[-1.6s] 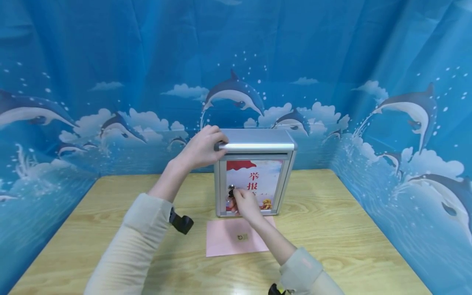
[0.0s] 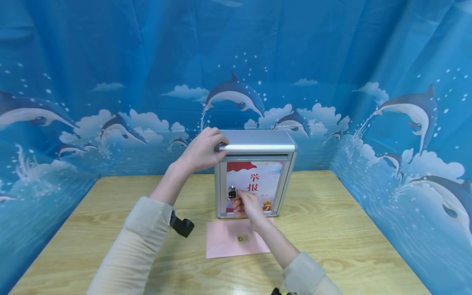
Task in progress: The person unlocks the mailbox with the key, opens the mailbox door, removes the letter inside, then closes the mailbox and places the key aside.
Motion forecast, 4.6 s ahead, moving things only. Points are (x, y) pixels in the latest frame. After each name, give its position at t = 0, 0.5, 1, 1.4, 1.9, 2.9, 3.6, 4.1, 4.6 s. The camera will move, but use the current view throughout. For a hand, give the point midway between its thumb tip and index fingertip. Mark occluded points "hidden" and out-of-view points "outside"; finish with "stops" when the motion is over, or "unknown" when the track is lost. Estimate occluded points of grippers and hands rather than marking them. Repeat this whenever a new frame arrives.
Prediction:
small keys with black heads: (232, 194) (232, 194) (232, 194) (232, 194) (232, 194) (232, 193) (247, 211) (284, 228) hidden
right hand: (234, 196) (233, 196) (231, 196) (232, 196) (232, 196) (231, 198) (247, 214) (285, 233) unknown

